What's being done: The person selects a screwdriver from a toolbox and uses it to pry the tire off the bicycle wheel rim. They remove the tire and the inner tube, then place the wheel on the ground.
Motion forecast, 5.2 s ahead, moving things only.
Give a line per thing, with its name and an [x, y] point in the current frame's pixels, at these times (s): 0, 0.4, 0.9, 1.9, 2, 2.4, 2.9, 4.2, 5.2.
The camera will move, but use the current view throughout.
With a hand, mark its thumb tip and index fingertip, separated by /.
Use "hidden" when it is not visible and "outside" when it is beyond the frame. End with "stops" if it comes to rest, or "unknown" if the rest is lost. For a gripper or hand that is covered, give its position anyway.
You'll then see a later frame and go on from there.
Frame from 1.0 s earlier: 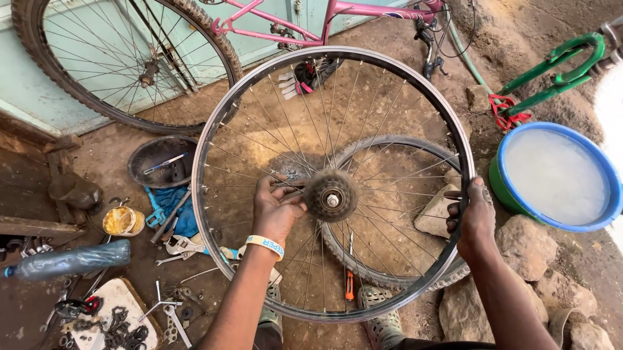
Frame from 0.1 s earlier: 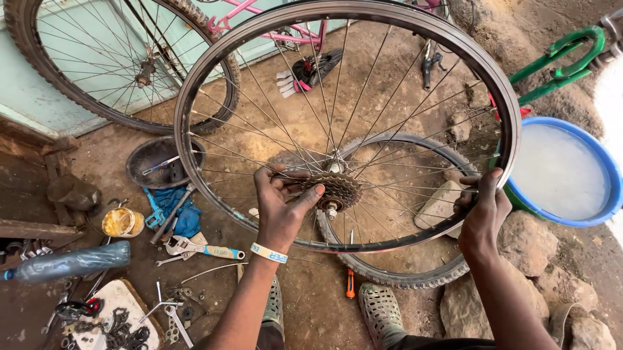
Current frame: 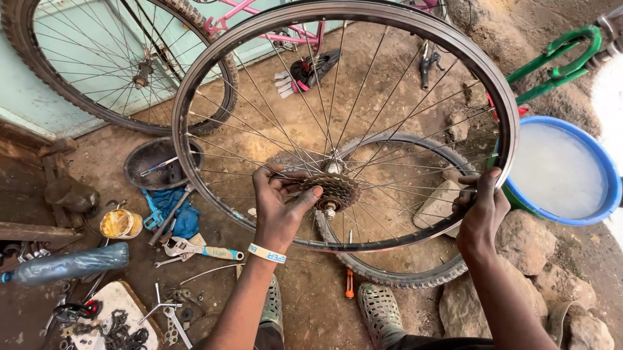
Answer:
bare spoked bicycle wheel with sprockets: [341, 141] [349, 141] [352, 137] [339, 170] [336, 167] [335, 168] [339, 181] [335, 19] [341, 1]
left hand: [318, 188]/[283, 165] [311, 188]/[291, 168] [309, 196]/[292, 168] [276, 179]/[290, 191] [277, 177]/[292, 189] [279, 175]/[272, 186] [274, 185]/[280, 188] [314, 85]/[313, 75] [329, 30]/outside
right hand: [498, 168]/[461, 181] [508, 171]/[468, 183] [514, 173]/[473, 181] [437, 175]/[467, 190] [435, 175]/[466, 188] [438, 171]/[460, 184] [405, 176]/[423, 176] [346, 24]/[354, 5] [349, 256]/[351, 254]

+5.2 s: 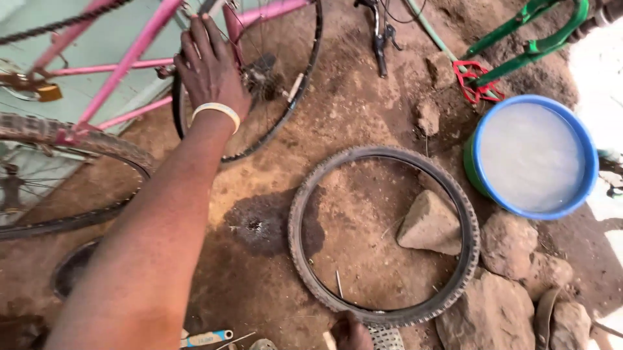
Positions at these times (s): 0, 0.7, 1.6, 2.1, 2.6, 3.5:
bare spoked bicycle wheel with sprockets: [249, 73] [241, 173] stops
dusty knobby bicycle tire: [384, 236] [383, 221] [375, 259] [362, 271] [283, 220] [278, 279]
dark rubber inner tube: hidden hidden hidden hidden [323, 309] outside
left hand: [246, 92]/[207, 21] outside outside outside outside outside
right hand: [341, 324]/[342, 319] [360, 323]/[365, 305] outside outside [334, 347]/[335, 342] outside/[330, 349]

